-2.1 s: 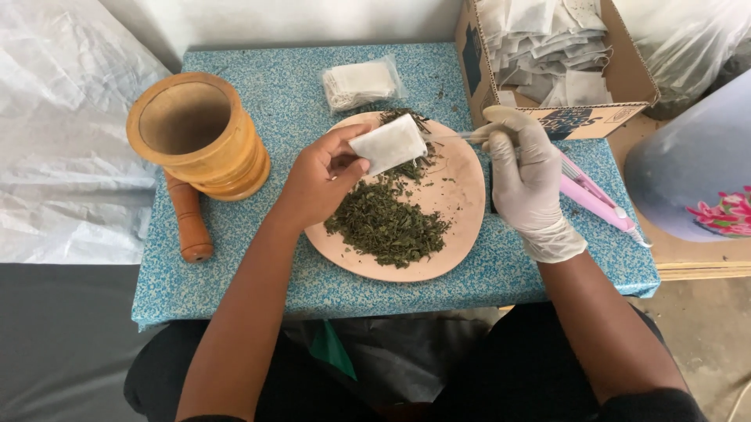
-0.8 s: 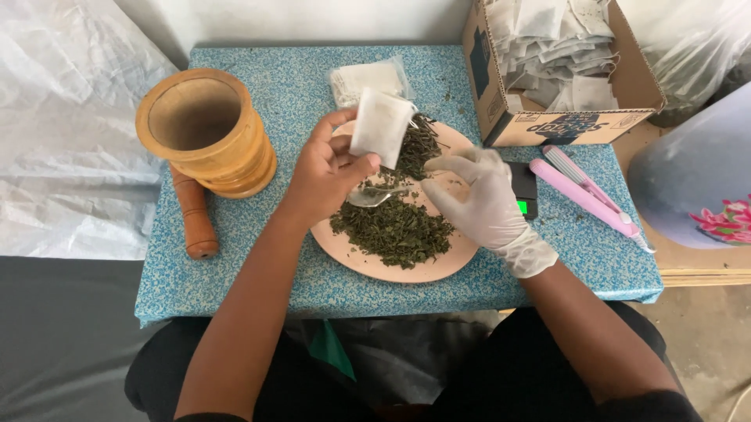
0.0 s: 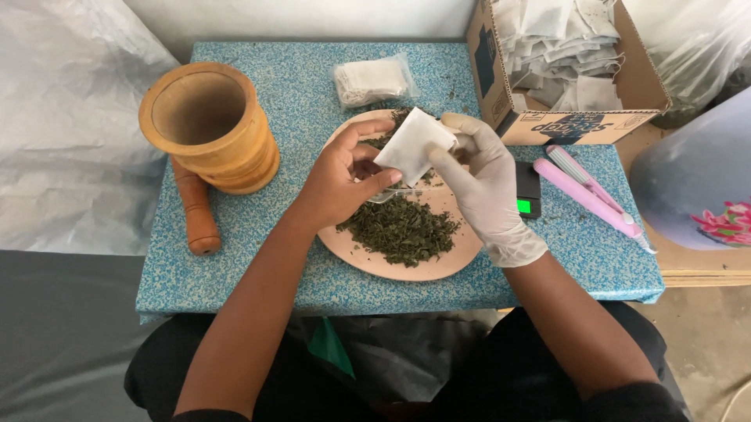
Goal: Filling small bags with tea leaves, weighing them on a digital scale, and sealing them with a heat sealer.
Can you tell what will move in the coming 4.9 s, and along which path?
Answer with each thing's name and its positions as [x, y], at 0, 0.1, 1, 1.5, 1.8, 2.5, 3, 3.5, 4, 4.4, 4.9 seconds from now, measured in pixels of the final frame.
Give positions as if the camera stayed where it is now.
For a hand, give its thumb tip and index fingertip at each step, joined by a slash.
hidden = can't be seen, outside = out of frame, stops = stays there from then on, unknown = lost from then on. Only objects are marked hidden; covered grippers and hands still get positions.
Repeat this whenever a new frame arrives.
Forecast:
small white tea bag: [414, 147] [415, 147] [421, 144] [380, 129] [384, 121] [512, 111] [533, 143] [541, 146] [538, 161] [535, 167] [533, 165]
left hand: [399, 176]/[391, 121] [399, 178]/[393, 125] [397, 177]/[382, 127] [379, 151]/[373, 109] [378, 146]/[359, 97] [498, 150]/[505, 110] [518, 165]/[522, 156] [513, 163]/[521, 157] [515, 184]/[518, 184] [516, 194]/[528, 180] [520, 191]/[530, 176]
right hand: [425, 151]/[443, 119] [430, 151]/[442, 119] [432, 150]/[440, 147] [420, 163]/[409, 142] [415, 166]/[399, 137] [536, 146]/[536, 126] [568, 157]/[558, 145] [563, 159]/[551, 147] [559, 183]/[549, 177] [550, 163]/[548, 153] [542, 166]/[546, 157]

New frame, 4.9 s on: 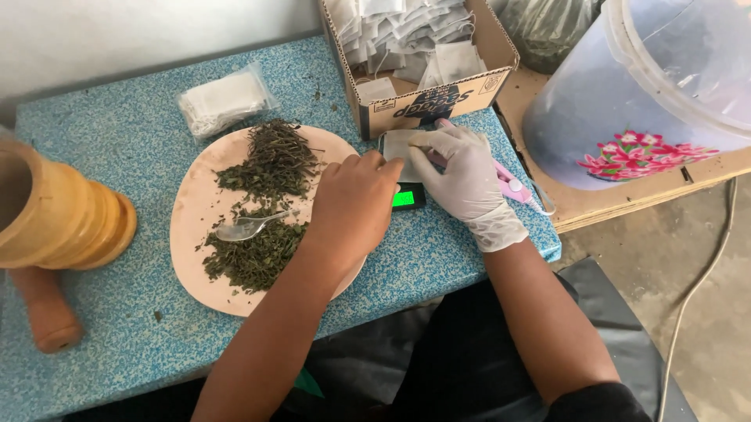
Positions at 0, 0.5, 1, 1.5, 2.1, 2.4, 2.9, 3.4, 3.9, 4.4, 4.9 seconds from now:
small white tea bag: [402, 152] [399, 152] [401, 151] [401, 151] [401, 151] [401, 151] [401, 151] [401, 151] [399, 156] [384, 136] [292, 144]
left hand: [392, 185]/[399, 166] [388, 187]/[394, 165] [389, 189]/[395, 166] [390, 188]/[395, 166] [391, 187]/[395, 165] [391, 187]/[396, 165] [390, 188]/[394, 165] [390, 189]/[397, 168] [386, 195]/[396, 184] [389, 158]/[370, 120] [292, 161]/[286, 157]
right hand: [408, 153]/[411, 141] [408, 154]/[408, 144] [407, 159]/[406, 141] [407, 161]/[406, 144] [405, 161]/[406, 140] [402, 162]/[408, 142] [403, 168]/[407, 146] [403, 168]/[403, 151] [402, 167]/[403, 158] [397, 150]/[396, 143] [344, 175]/[346, 140]

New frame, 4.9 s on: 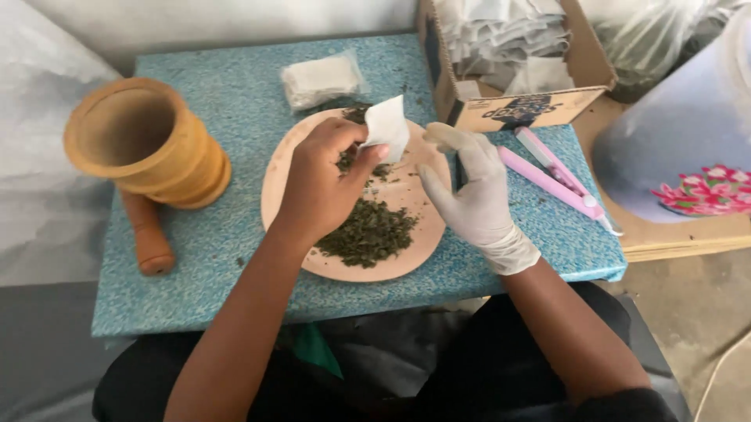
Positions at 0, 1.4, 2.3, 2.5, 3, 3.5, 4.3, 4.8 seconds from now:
small white tea bag: [386, 130] [307, 175] [307, 172] [307, 180] [313, 193] [324, 170] [331, 173] [331, 172]
clear plastic spoon: hidden [366, 153] [353, 163] [365, 161] [365, 172] [375, 157] stops
left hand: [383, 145]/[376, 142] [305, 174]/[300, 174] [300, 171]/[311, 164] [293, 170]/[310, 166] [304, 178]/[320, 168] [305, 190]/[301, 133] [305, 195]/[319, 160] [308, 197]/[321, 162]
right hand: [421, 165]/[430, 133] [399, 157]/[400, 151] [389, 163]/[381, 155] [383, 170]/[398, 136] [398, 168]/[399, 159] [406, 157]/[406, 147] [399, 161]/[398, 152] [405, 152]/[404, 145]

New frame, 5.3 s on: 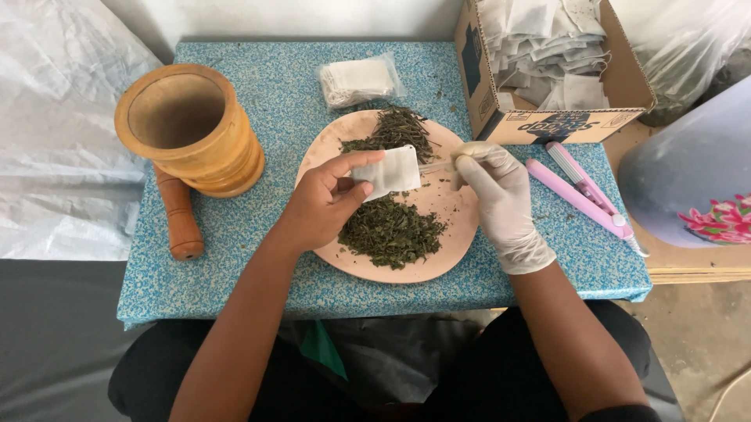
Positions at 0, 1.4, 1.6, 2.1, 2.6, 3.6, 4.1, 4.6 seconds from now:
small white tea bag: [386, 172] [350, 147] [363, 157] [364, 161] [364, 162] [366, 166] [364, 159] [365, 168]
clear plastic spoon: [434, 166] [434, 162] [443, 151] [444, 149] [440, 152] [423, 155] [409, 157] [419, 162]
left hand: [362, 187]/[378, 159] [339, 159]/[332, 133] [349, 165]/[346, 138] [354, 167]/[353, 141] [356, 169]/[357, 142] [367, 176]/[365, 146] [354, 161]/[366, 148] [355, 163]/[365, 143]
right hand: [457, 158]/[454, 155] [479, 156]/[473, 153] [501, 148]/[491, 144] [500, 148]/[491, 140] [492, 151]/[485, 143] [458, 167]/[456, 157] [444, 177]/[442, 166] [456, 171]/[451, 159]

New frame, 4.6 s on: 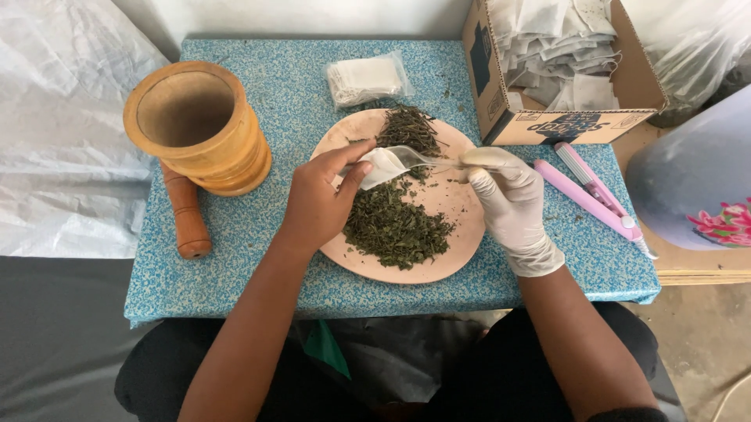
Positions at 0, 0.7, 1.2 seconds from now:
small white tea bag: [375, 168] [361, 159] [365, 161]
clear plastic spoon: [429, 162] [440, 142] [427, 154]
left hand: [366, 162]/[376, 142] [355, 159]/[348, 126] [361, 162]/[354, 143]
right hand: [467, 171]/[462, 159] [488, 156]/[485, 140] [468, 171]/[463, 156]

